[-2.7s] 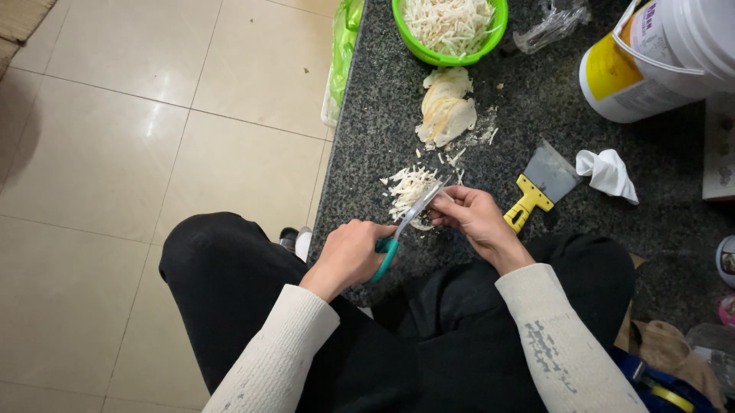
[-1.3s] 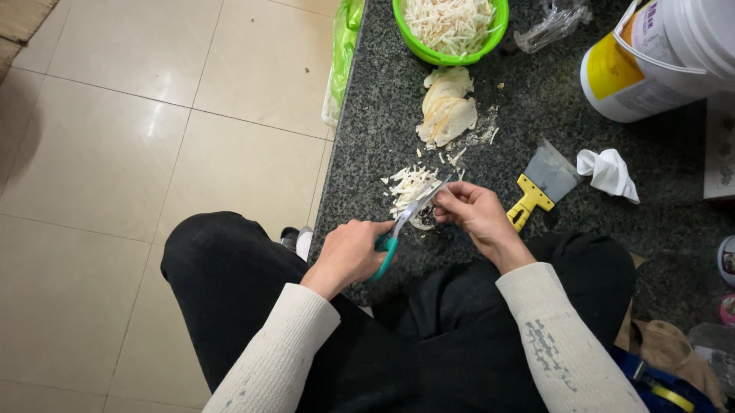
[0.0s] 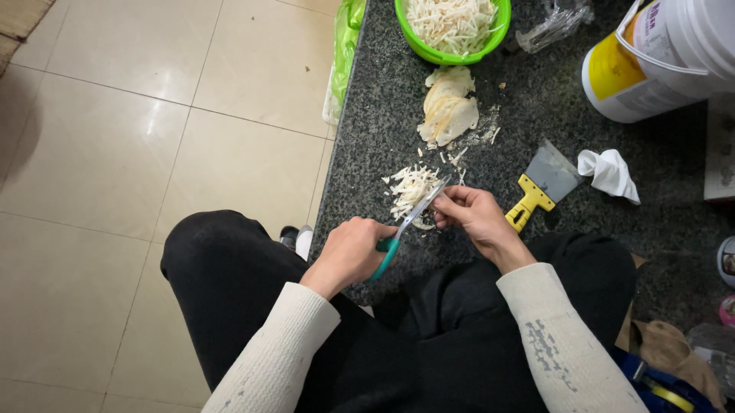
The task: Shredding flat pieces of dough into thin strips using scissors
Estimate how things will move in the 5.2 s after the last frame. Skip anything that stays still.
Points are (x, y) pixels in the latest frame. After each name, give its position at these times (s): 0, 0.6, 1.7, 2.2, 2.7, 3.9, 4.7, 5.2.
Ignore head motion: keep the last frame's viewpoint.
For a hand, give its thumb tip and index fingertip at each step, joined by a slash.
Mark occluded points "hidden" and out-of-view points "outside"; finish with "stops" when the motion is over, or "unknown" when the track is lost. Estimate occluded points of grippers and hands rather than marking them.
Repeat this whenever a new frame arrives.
right hand: (436, 200)/(436, 199) (437, 199)/(437, 199) (439, 196)/(439, 194) stops

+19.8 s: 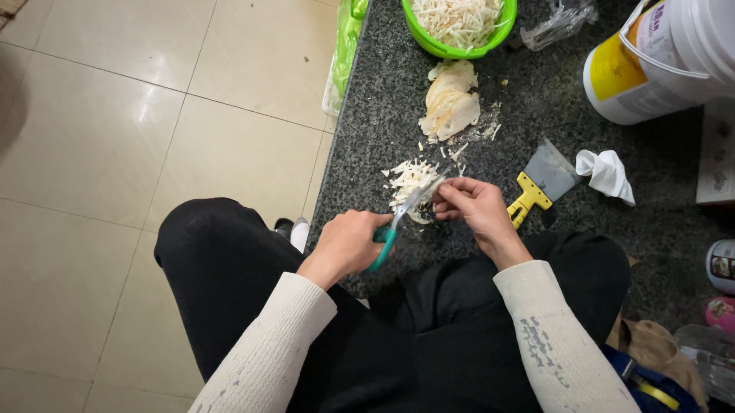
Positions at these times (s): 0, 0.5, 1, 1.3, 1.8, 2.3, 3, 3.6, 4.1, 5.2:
left hand: (397, 250)/(392, 230) (397, 253)/(392, 233) (394, 254)/(390, 241) (393, 251)/(393, 233) (397, 250)/(392, 229) (396, 253)/(391, 242) (394, 246)/(391, 227) (396, 251)/(391, 239) stops

